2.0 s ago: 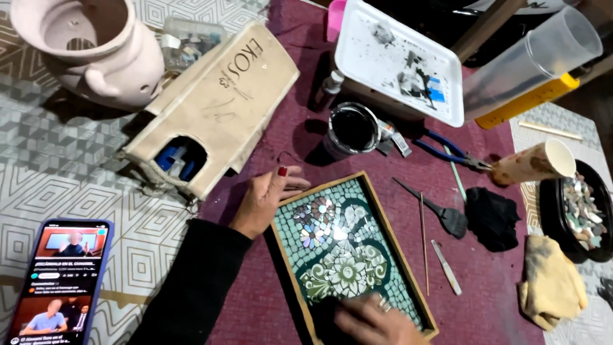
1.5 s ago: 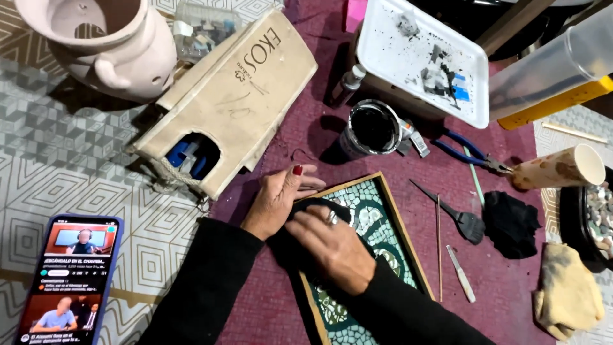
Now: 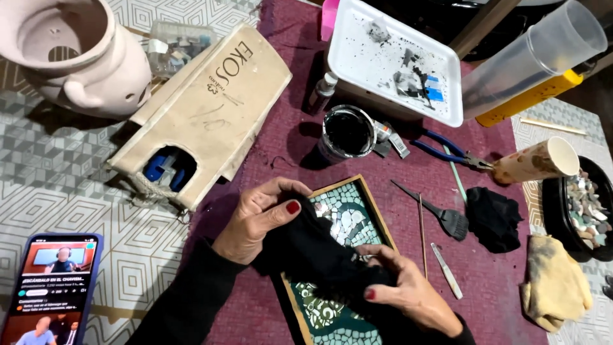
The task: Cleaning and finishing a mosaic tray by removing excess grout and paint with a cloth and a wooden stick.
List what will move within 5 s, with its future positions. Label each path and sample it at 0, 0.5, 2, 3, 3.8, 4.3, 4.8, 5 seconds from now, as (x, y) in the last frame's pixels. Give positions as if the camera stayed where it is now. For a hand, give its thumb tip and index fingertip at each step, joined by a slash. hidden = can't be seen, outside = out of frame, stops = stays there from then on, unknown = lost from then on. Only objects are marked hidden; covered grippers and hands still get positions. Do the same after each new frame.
black wiping cloth: (321, 254) (411, 287) (347, 243) (349, 235) (351, 234) (357, 243) (357, 248) (356, 252)
left hand: (297, 211)/(306, 196) (357, 306)/(384, 288) (260, 177)/(287, 177) stops
right hand: (365, 294)/(356, 255) (432, 304)/(434, 274) (288, 239)/(284, 232) (288, 248)/(285, 237) (291, 249)/(284, 233) (299, 255)/(290, 235) (301, 259)/(293, 238) (298, 265)/(285, 248)

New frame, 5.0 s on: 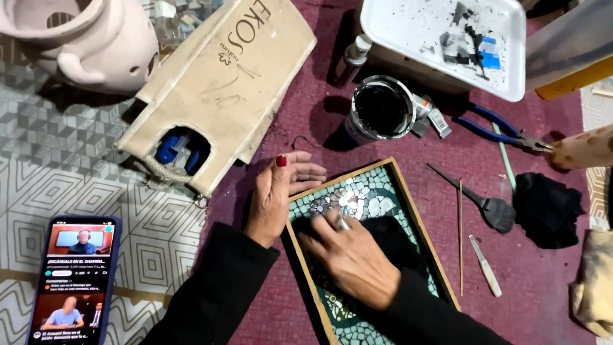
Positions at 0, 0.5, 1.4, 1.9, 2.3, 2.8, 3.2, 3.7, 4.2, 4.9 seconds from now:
black wiping cloth: (383, 243) (381, 242) (381, 243) (384, 244) (361, 228) (369, 242) (386, 247) (389, 246) (388, 245) (356, 232)
right hand: (318, 254)/(305, 235) (313, 248)/(301, 225) (314, 239)/(303, 225) (317, 240)/(304, 222) (349, 207)/(349, 194) (335, 217)/(333, 203) (322, 229)/(316, 212) (324, 230)/(323, 212) (322, 229)/(316, 213) (334, 230)/(331, 209)

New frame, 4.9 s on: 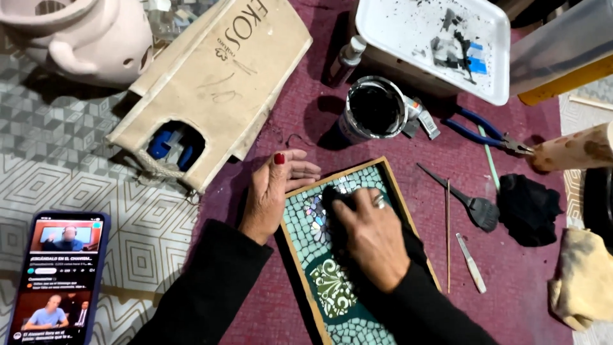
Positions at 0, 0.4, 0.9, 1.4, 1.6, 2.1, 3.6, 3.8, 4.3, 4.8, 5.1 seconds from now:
black wiping cloth: (350, 230) (389, 256) (367, 241) (381, 247) (367, 223) (357, 229) (349, 264) (321, 251) (343, 204) (346, 208) (326, 231)
left hand: (279, 159)/(304, 158) (277, 159)/(302, 157) (278, 159)/(303, 158) (273, 157)/(301, 157) (274, 156)/(302, 156) (280, 158)/(303, 157) (274, 157)/(300, 156) (273, 157)/(298, 156) (282, 159)/(301, 156) (290, 162)/(303, 158) (298, 170)/(302, 157)
right hand: (328, 228)/(325, 207) (325, 246)/(320, 232) (329, 218)/(329, 201) (325, 217)/(309, 207) (372, 202)/(356, 187) (338, 202)/(340, 194) (344, 257)/(332, 255) (329, 244)/(317, 231) (338, 211)/(334, 209) (338, 223)/(328, 208) (328, 245)/(323, 225)

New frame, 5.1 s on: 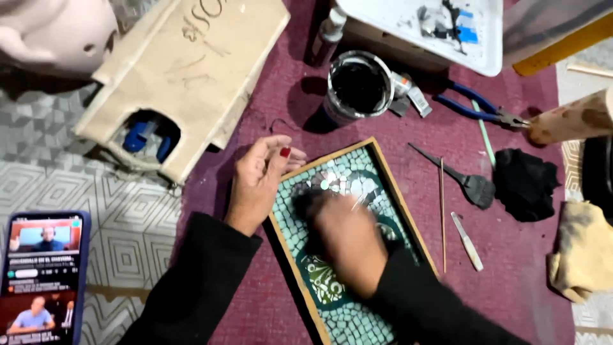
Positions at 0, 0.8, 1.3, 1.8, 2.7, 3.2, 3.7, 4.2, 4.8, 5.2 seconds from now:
black wiping cloth: (316, 216) (320, 229) (323, 219) (319, 259) (357, 190) (341, 303) (397, 279) (394, 270) (395, 267) (423, 267)
wooden mosaic tray: (352, 247) (349, 248) (350, 245) (352, 243) (349, 246) (354, 246) (351, 244) (348, 235) stops
left hand: (283, 155)/(287, 142) (292, 163)/(287, 146) (289, 165)/(286, 146) (292, 164)/(288, 143) (292, 166)/(287, 144) (276, 157)/(281, 143) (287, 198)/(273, 193) (258, 108)/(254, 113) (266, 89)/(250, 86) (265, 204)/(244, 181)
right hand: (318, 230)/(312, 210) (324, 222)/(315, 212) (334, 220)/(326, 203) (324, 246)/(318, 233) (336, 207)/(340, 182) (368, 305)/(346, 276) (419, 275)/(412, 253) (413, 270)/(409, 250) (412, 269)/(410, 248) (438, 271)/(443, 239)

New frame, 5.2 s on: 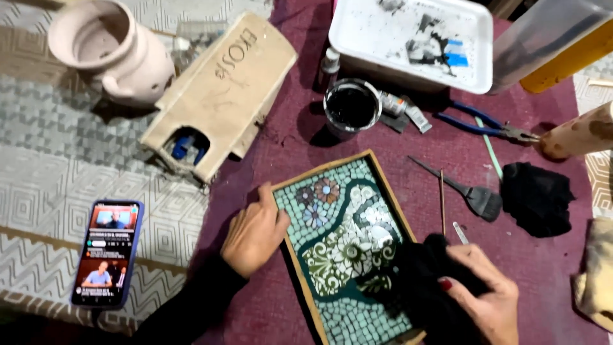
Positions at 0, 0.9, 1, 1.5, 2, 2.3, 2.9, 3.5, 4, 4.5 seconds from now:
black wiping cloth: (426, 283) (384, 211) (371, 204) (349, 282) (357, 217) (339, 273) (354, 244) (370, 277) (371, 274) (374, 253)
wooden mosaic tray: (351, 249) (378, 255) (381, 256) (380, 254) (380, 256) (381, 249) stops
left hand: (280, 213)/(264, 195) (338, 175)/(339, 155) (329, 172)/(334, 154) (338, 175)/(341, 162) (337, 185)/(336, 162) stops
right hand: (442, 288)/(445, 256) (388, 220)/(388, 182) (375, 207)/(367, 180) (346, 273)/(338, 269) (374, 230)/(364, 216) (355, 272)/(344, 270) (340, 280)/(325, 279) (338, 299)/(336, 296) (343, 294)/(326, 297) (344, 289)/(335, 286)

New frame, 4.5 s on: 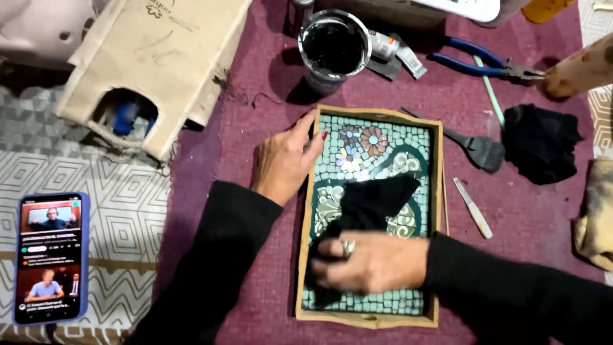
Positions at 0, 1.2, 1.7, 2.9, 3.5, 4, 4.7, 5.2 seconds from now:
black wiping cloth: (364, 216) (399, 192) (398, 168) (372, 270) (372, 270) (372, 270) (372, 270) (381, 240)
wooden mosaic tray: (374, 211) (374, 220) stops
right hand: (333, 260)/(323, 258) (340, 235)/(325, 228) (343, 198)/(338, 201) (334, 187)/(324, 177) (330, 181)/(321, 179) (357, 141)/(356, 138) (438, 119)/(442, 109) (337, 291)/(356, 250)

